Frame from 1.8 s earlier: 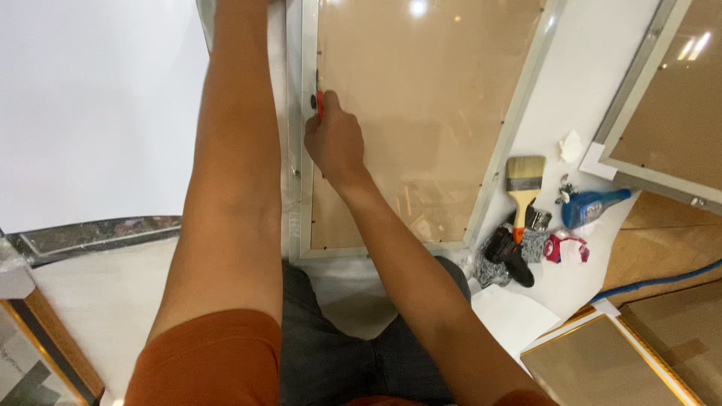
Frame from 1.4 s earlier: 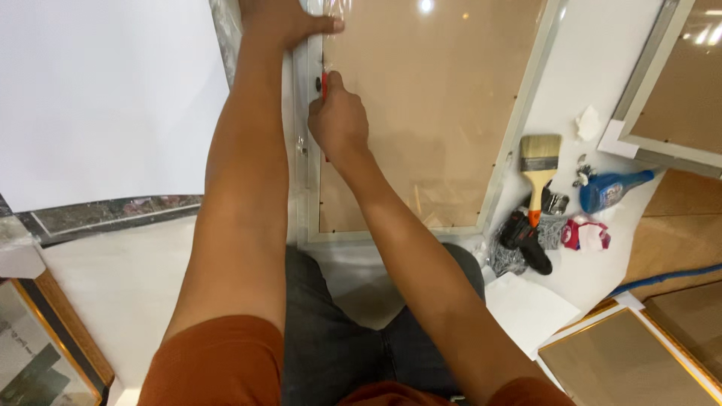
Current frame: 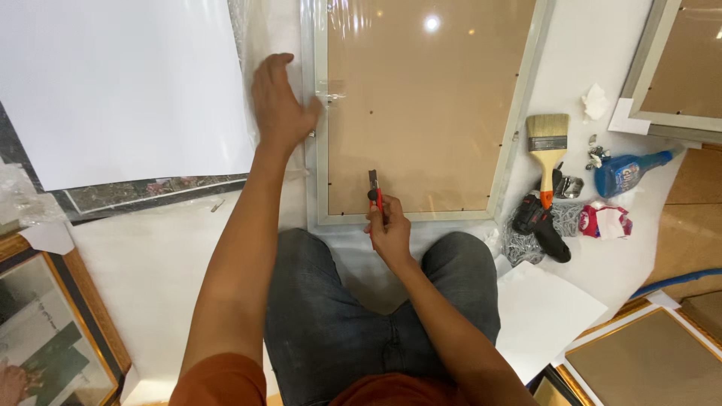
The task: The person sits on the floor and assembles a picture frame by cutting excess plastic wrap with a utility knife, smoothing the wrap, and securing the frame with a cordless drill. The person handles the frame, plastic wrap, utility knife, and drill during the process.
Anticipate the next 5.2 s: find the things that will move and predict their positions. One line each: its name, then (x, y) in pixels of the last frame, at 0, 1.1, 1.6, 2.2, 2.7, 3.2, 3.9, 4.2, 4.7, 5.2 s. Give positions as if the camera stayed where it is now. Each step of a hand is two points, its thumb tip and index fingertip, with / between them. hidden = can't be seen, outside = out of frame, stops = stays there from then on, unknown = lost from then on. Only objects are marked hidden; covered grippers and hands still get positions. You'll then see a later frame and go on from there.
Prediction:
red utility knife: (377, 203) (356, 156) (344, 116) (342, 79) (335, 73) (330, 108) (331, 130) (331, 128) (328, 185) (327, 222)
left hand: (310, 90)/(288, 57) (328, 69)/(289, 37) (332, 45)/(273, 14) (335, 39)/(277, 16) (333, 35)/(296, 48) (334, 32)/(295, 32) (335, 69)/(294, 40) (332, 89)/(289, 39) (331, 86)/(297, 62) (329, 79)/(298, 61)
right hand: (372, 205)/(375, 196) (349, 163)/(354, 154) (339, 124)/(346, 115) (339, 86)/(344, 79) (333, 83)/(338, 78) (329, 121)/(337, 111) (329, 142)/(334, 133) (328, 143)/(334, 132) (326, 194)/(331, 185) (326, 230)/(334, 225)

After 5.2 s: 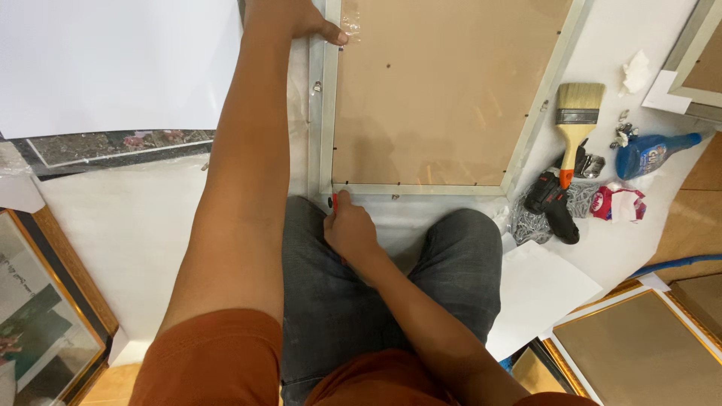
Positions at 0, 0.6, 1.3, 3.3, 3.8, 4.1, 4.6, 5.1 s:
red utility knife: (334, 204) (398, 194) (387, 13) hidden outside outside outside outside
left hand: (342, 40)/(304, 13) (348, 26)/outside (332, 44)/outside outside outside stops
right hand: (332, 214)/(341, 207) (392, 197)/(396, 188) (355, 32)/(390, 24) unknown

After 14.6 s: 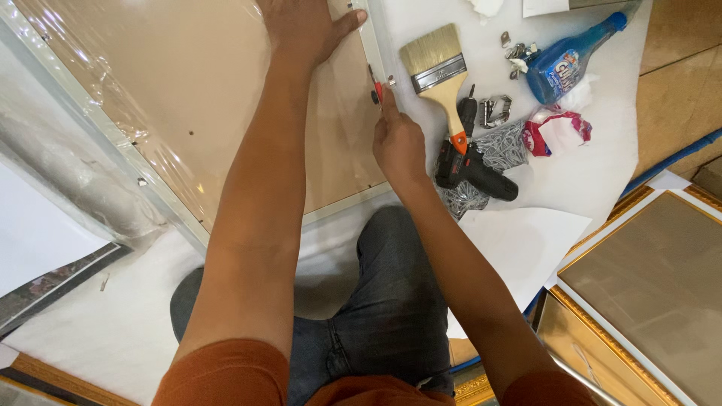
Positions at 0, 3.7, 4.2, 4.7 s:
red utility knife: (378, 92) hidden outside outside
right hand: (384, 122)/(389, 86) outside outside outside

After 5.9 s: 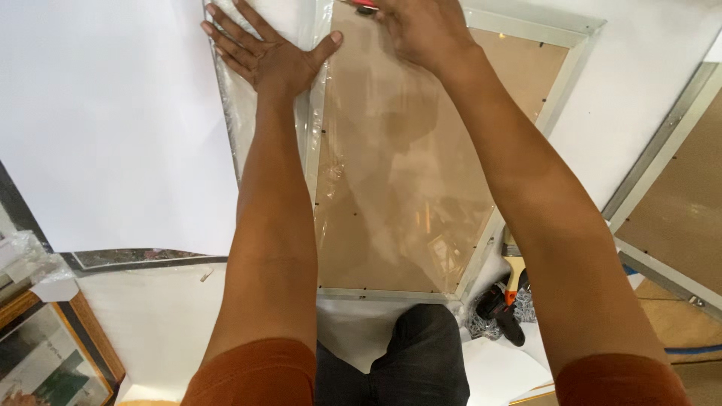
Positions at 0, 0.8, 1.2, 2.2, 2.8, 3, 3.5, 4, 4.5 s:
red utility knife: (365, 5) (366, 8) (382, 11) (416, 17) (449, 28) (466, 31) (516, 40) (513, 44) (533, 52)
right hand: (383, 12)/outside (397, 24)/outside (413, 23)/(394, 2) (440, 25)/(426, 11) (478, 39)/(459, 18) (498, 42)/(477, 21) (551, 54)/(527, 35) (532, 56)/(521, 38) (564, 66)/(545, 48)

